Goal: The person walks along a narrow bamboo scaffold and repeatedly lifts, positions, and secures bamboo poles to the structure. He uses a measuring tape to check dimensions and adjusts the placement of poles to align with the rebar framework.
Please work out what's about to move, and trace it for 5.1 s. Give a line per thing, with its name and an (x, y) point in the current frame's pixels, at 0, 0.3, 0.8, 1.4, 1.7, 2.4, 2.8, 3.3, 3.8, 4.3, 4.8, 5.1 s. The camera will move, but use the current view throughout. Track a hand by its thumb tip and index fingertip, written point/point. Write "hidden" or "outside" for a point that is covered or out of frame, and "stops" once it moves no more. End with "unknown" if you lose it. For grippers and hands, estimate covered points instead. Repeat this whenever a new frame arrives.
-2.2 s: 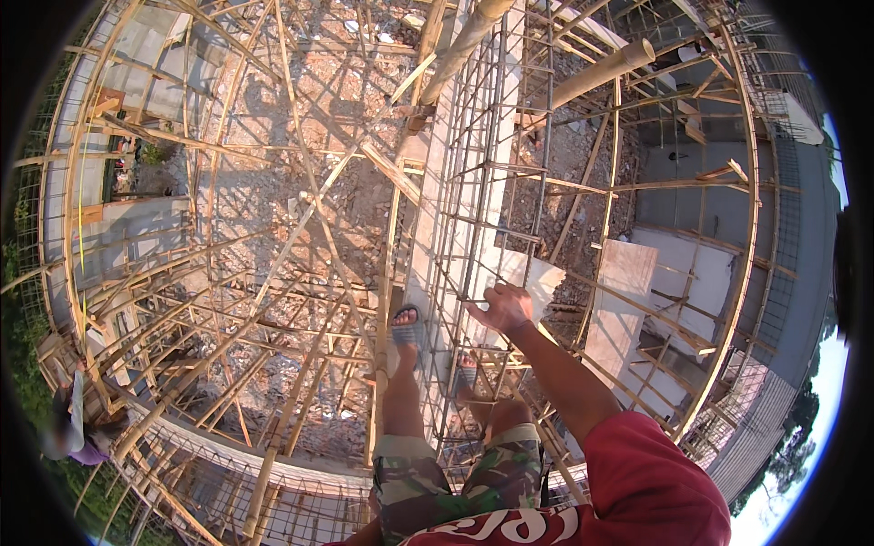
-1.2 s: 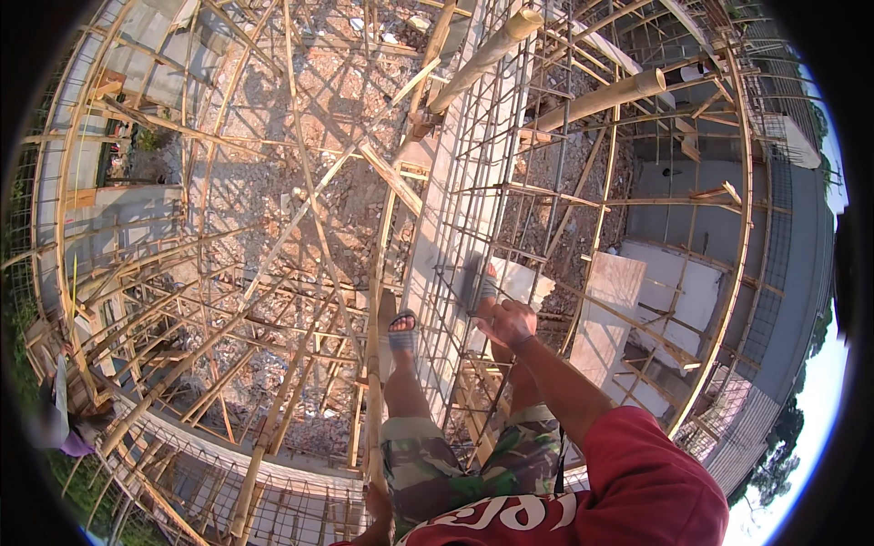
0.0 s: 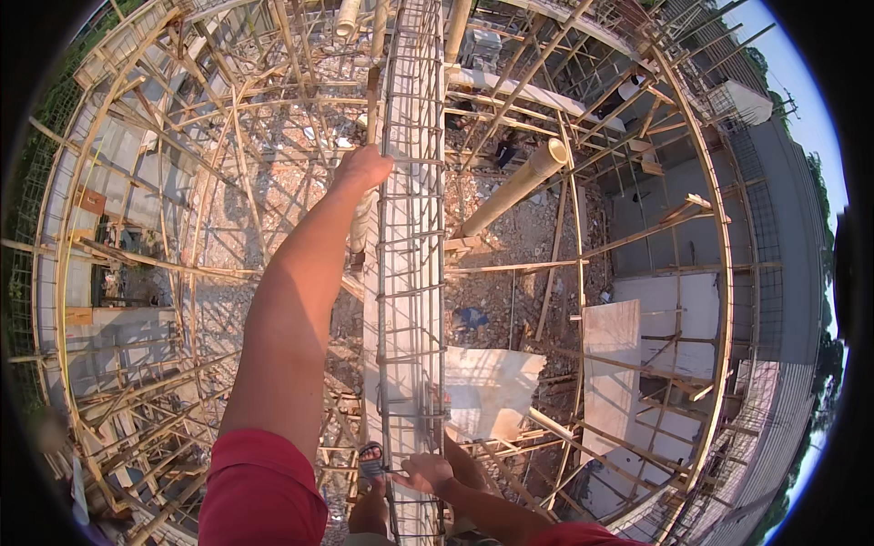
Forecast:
left hand: (398, 159)/(381, 148) (378, 164)/(366, 145) (372, 170)/(373, 163) (362, 183)/(368, 179) (364, 184)/(370, 181) (372, 198)/(376, 193) (374, 211)/(376, 203) (371, 235)/(372, 225) (370, 235)/(368, 224) (369, 279)/(338, 298) (366, 258)/(337, 268) (336, 124)/(307, 121)
right hand: (396, 478)/(414, 472) (392, 476)/(405, 472) (550, 131)/(568, 132) (538, 147)/(543, 156) (538, 147)/(542, 155) (540, 157)/(545, 166) (540, 173)/(542, 178) (540, 195)/(544, 197) (541, 205)/(545, 207) (545, 195)/(558, 201) outside outside

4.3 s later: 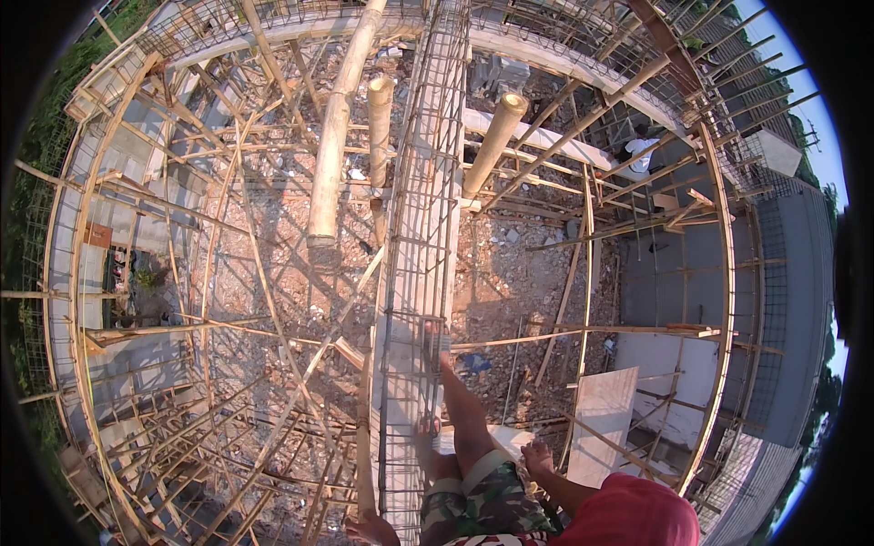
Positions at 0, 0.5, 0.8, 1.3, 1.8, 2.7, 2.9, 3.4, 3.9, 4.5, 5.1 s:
left hand: (371, 511)/(350, 518) (368, 500)/(347, 501) (328, 428)/(299, 428) (383, 99)/(373, 102) (380, 109)/(373, 118) (374, 129)/(371, 137) (375, 138)/(370, 143) (377, 145)/(373, 149) (388, 140)/(384, 143) (395, 131)/(391, 136) (394, 181)/(391, 182)
right hand: (524, 447)/(538, 441) (512, 116)/(538, 101) (506, 105)/(524, 104) (501, 112)/(509, 116) (499, 122)/(507, 129) (499, 135)/(507, 141) (499, 140)/(506, 144) (502, 152)/(510, 152) (507, 153)/(518, 151) (450, 58)/(461, 51) (438, 61)/(453, 65)

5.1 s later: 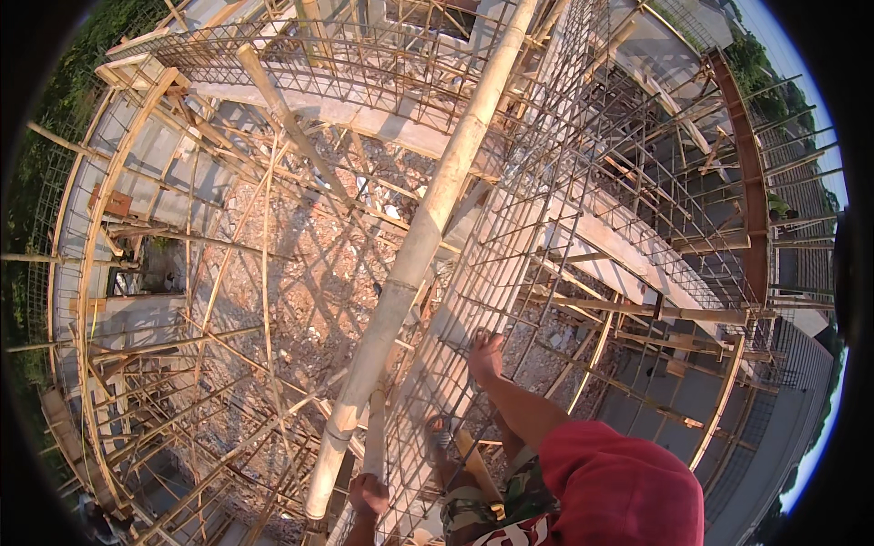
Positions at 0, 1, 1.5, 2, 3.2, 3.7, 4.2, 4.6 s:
left hand: (380, 485)/(378, 483) (442, 238)/(409, 212) (442, 225)/(415, 212) (444, 235)/(415, 214) (444, 237)/(417, 214) (442, 246)/(415, 222) (435, 259)/(400, 236) (436, 258)/(396, 242)
right hand: (481, 340)/(497, 341) (464, 356)/(478, 357) (622, 182)/(641, 183) (633, 129)/(636, 144) (640, 132)/(637, 145) (637, 148)/(638, 161) (638, 156)/(637, 158) (620, 162)/(620, 171)

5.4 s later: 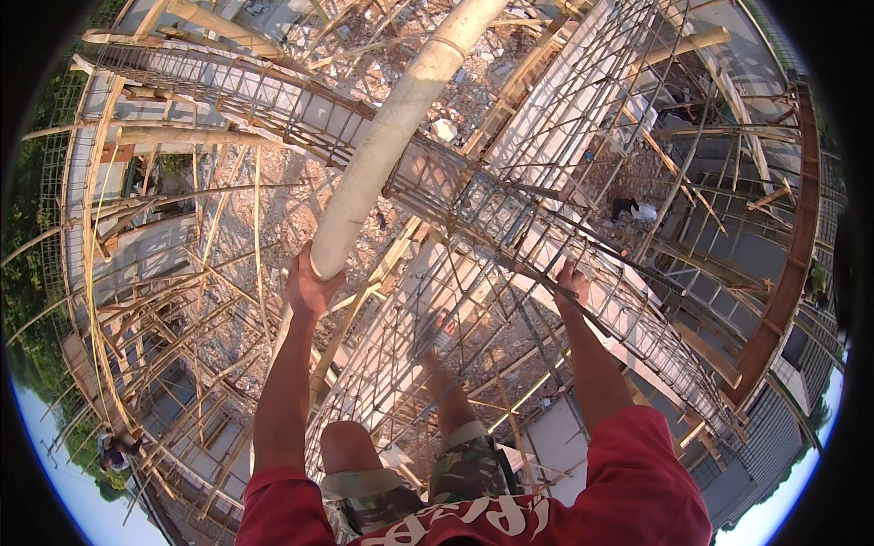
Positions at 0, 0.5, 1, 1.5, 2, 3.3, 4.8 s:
left hand: (344, 278)/(308, 240) (336, 279)/(298, 248) (333, 278)/(298, 254) (332, 281)/(294, 257) (335, 292)/(299, 269) (227, 147)/(232, 158) (251, 131)/(256, 144)
right hand: (569, 257)/(564, 277) (556, 261)/(556, 277) (556, 260)/(552, 279) (550, 264)/(546, 278) (550, 272)/(547, 287) (573, 343)/(577, 338) (507, 20)/(545, 31)

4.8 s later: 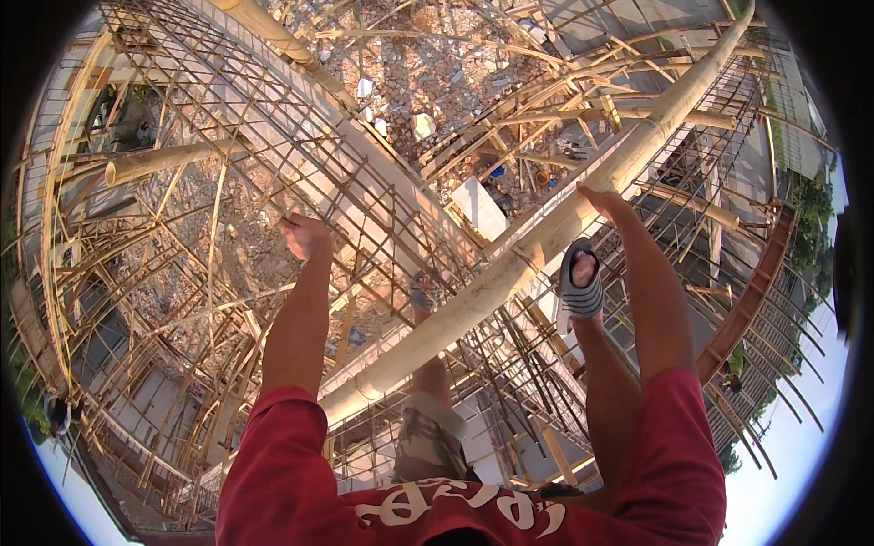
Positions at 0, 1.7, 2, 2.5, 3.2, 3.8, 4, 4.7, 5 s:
left hand: (293, 210)/(292, 216) (339, 226)/(343, 230) (334, 224)/(337, 228) (337, 234)/(334, 238) (356, 241)/(342, 242) (350, 223)/(340, 230) (356, 228)/(346, 233) (195, 202)/(187, 220) (135, 181)/(142, 194)
right hand: (578, 188)/(598, 194) (555, 129)/(581, 107) outside outside outside outside outside outside (234, 1)/outside

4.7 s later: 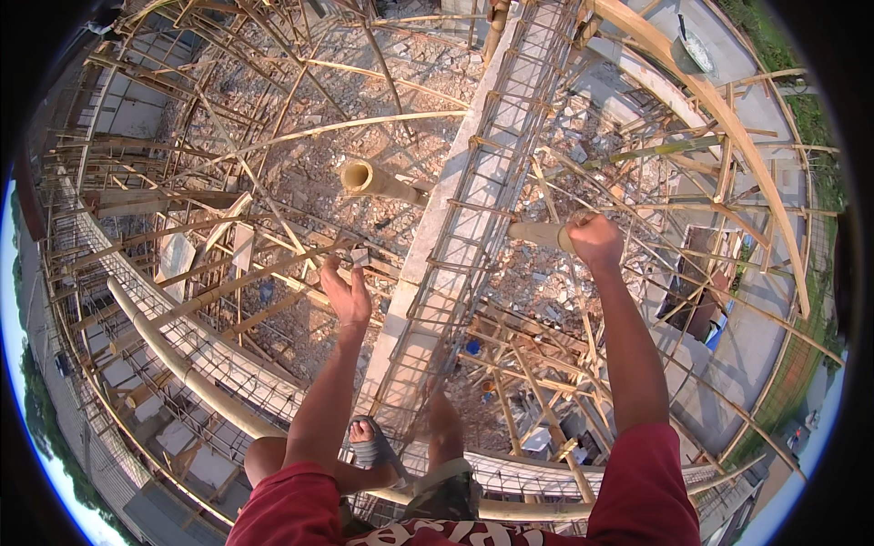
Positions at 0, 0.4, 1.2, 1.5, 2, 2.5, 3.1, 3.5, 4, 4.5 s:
left hand: (356, 270)/(333, 257) (349, 158)/(336, 166) (342, 188)/(337, 197) (338, 212)/(334, 222) (335, 229)/(329, 239) (350, 230)/(338, 245) (364, 244)/(348, 252) (365, 243)/(350, 251) (353, 243)/(348, 268) (330, 276)/(333, 291)
right hand: (573, 223)/(584, 227) (567, 229)/(577, 236) (555, 253)/(563, 254) (550, 270)/(559, 267) (554, 276)/(561, 272) (559, 287)/(565, 278) (601, 268)/(601, 263) (554, 40)/(564, 28) (528, 38)/(547, 45) (525, 43)/(544, 53)

